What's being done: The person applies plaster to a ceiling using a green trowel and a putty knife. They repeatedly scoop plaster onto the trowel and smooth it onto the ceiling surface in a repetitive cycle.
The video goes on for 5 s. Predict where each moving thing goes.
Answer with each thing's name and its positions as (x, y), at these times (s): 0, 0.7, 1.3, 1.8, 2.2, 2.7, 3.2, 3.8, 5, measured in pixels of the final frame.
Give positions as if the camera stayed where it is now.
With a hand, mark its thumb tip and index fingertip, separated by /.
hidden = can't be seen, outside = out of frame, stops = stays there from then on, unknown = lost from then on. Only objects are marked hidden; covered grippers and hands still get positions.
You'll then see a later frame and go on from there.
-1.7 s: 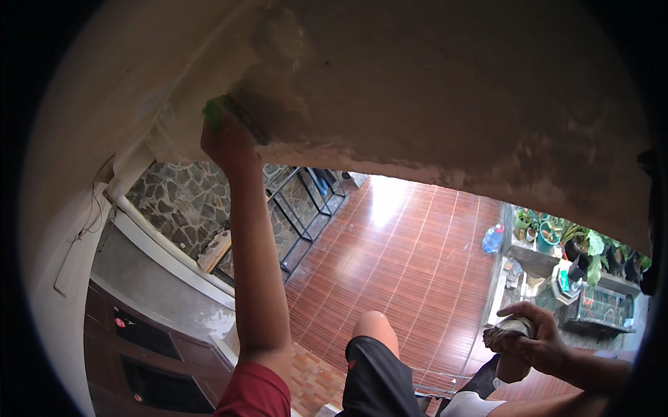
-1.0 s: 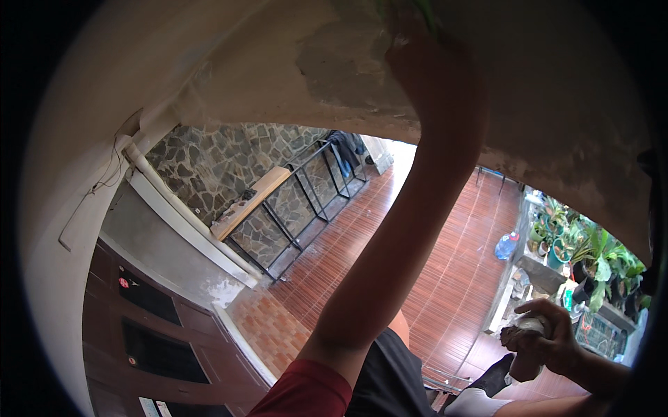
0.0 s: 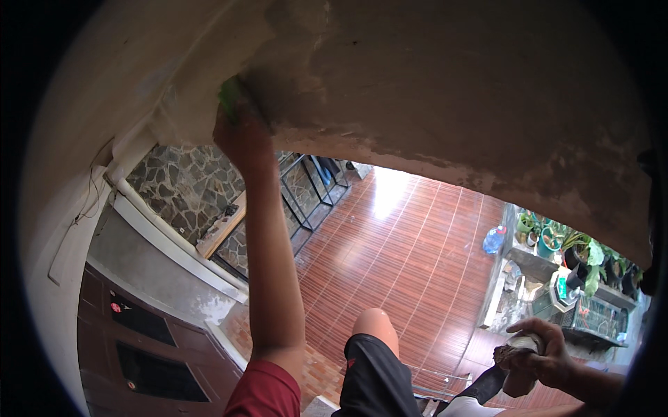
green plastic scraper: (237, 98) (244, 64) (276, 50) (215, 107) (270, 84) (241, 135) (337, 98) (337, 110) (298, 132)
plastic bag of plaster: (519, 360) (507, 368) (514, 362) (508, 370) (510, 363) stops
left hand: (239, 97)/(233, 85) (257, 74)/(251, 60) (320, 48)/(298, 38) (232, 111)/(220, 94) (297, 88)/(268, 68) (270, 136)/(239, 114) (362, 112)/(319, 82) (368, 126)/(329, 91) (309, 135)/(285, 123)
right hand: (514, 360)/(511, 331) (499, 371)/(497, 341) (509, 366)/(507, 337) (500, 374)/(501, 344) (503, 369)/(504, 339) (504, 370)/(505, 339) (506, 366)/(507, 335) stops

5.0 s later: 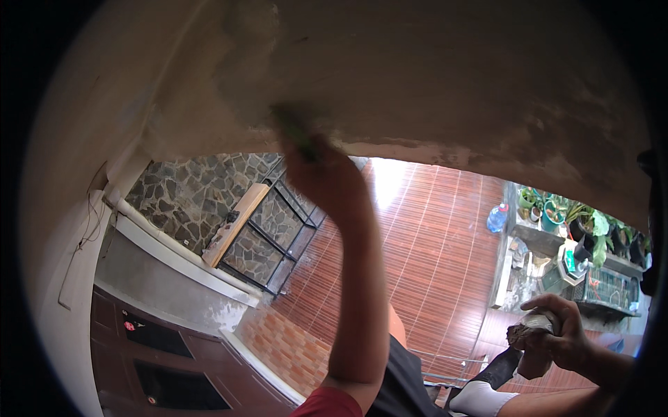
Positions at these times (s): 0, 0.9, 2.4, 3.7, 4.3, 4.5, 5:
green plastic scraper: (293, 128) (233, 179) (317, 165) (318, 154) (385, 202) (319, 143) (347, 92)
left hand: (305, 129)/(279, 121) (251, 198)/(224, 193) (332, 200)/(337, 188) (341, 195)/(345, 177) (389, 238)/(403, 226) (330, 189)/(338, 164) (348, 141)/(375, 113)

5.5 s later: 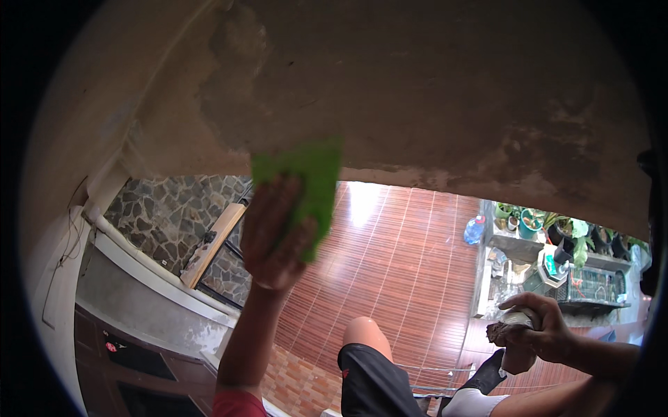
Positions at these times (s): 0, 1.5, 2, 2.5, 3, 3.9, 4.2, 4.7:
green plastic scraper: (301, 188) (416, 168) (302, 85) (338, 184) (326, 112) (369, 158) (408, 227) (294, 70)
left hand: (313, 227)/(319, 208) (422, 228)/(444, 202) (337, 124)/(324, 80) (353, 235)/(357, 197) (342, 168)/(356, 122) (389, 197)/(410, 173) (409, 266)/(426, 254) (322, 110)/(318, 70)

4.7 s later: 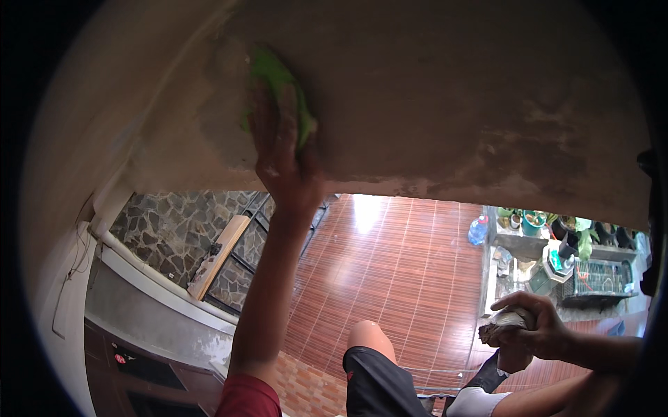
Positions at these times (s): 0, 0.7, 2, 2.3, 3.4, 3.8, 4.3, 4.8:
green plastic scraper: (280, 94) (261, 167) (249, 47) (357, 90) (362, 42) (429, 236) (280, 37) (433, 176)
left hand: (308, 129)/(301, 93) (288, 200)/(273, 160) (263, 75)/(256, 36) (371, 147)/(406, 106) (381, 86)/(389, 33) (420, 271)/(446, 259) (292, 56)/(278, 19) (427, 219)/(462, 198)
right hand: (500, 338)/(496, 310) (499, 339)/(495, 311) (498, 342)/(494, 311) (496, 342)/(492, 311) (503, 346)/(494, 313) (502, 357)/(495, 322) (508, 351)/(499, 316) (507, 347)/(497, 312)

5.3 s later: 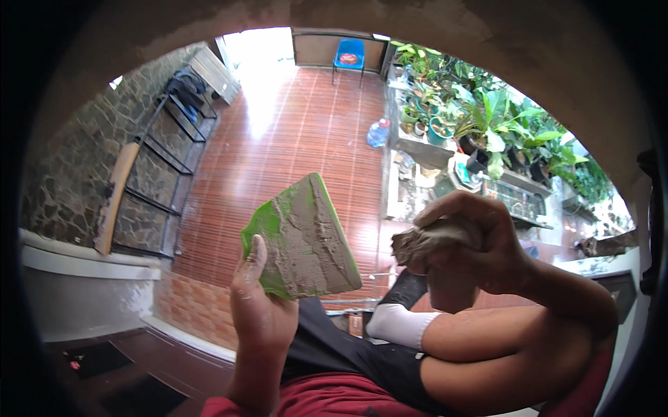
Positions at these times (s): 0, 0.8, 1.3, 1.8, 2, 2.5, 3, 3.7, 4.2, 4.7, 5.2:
green plastic scraper: (303, 240) (342, 274) (348, 282) (343, 292) (339, 281) (336, 280) (335, 300) (327, 277) (239, 250) hidden hidden
plastic bag of plaster: (444, 255) (427, 284) (429, 267) (427, 267) (413, 278) (413, 258) (417, 251) (413, 275) (395, 269) (418, 285) (431, 297)
left hand: (255, 240)/(269, 222) (299, 261)/(323, 247) (309, 266)/(328, 252) (307, 275)/(324, 258) (301, 268)/(317, 252) (294, 263)/(316, 250) (302, 285)/(313, 262) (287, 265)/(303, 248) (197, 263)/(209, 237) unknown
right hand: (433, 264)/(420, 226) (405, 309)/(413, 289) (402, 289)/(409, 272) (403, 285)/(408, 264) (401, 308)/(401, 296) (405, 284)/(400, 274) (412, 278)/(408, 268) (413, 299)/(402, 294) (382, 266)/(376, 243) (397, 312)/(382, 284) (411, 328)/(397, 298)

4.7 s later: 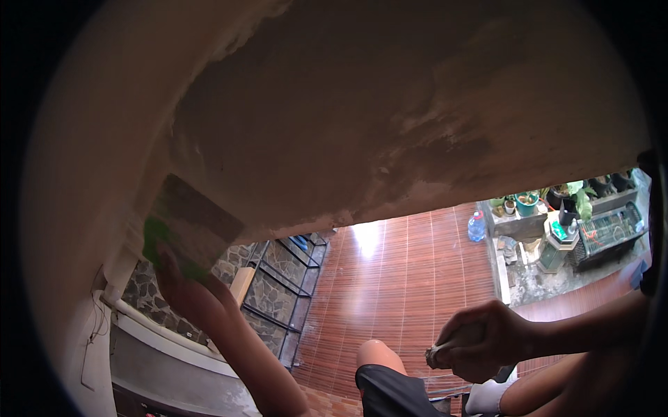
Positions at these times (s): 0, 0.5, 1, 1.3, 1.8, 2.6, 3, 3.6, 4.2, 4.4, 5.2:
green plastic scraper: (192, 224) (297, 66) (423, 155) (250, 188) (231, 121) (417, 308) (395, 307) (377, 300) stops
plastic bag of plaster: (460, 344) (470, 351) (469, 364) (471, 356) (483, 347) (449, 318) (423, 331) (405, 346) stops
left hand: (182, 251)/(161, 235) (351, 93)/(317, 41) (439, 214)/(466, 174) (272, 202)/(242, 160) (246, 134)/(221, 117) (409, 327)/(418, 318) (398, 332)/(410, 319) (382, 337)/(395, 327) (381, 339)/(390, 331) stops
right hand: (444, 360)/(439, 347) (456, 370)/(448, 354) (454, 392)/(447, 374) (459, 383)/(452, 366) (472, 370)/(464, 355) (449, 342)/(448, 295) (425, 355)/(417, 315) (409, 285)/(390, 246) (405, 100)/(356, 69) (402, 98)/(356, 72) (400, 78)/(381, 65)

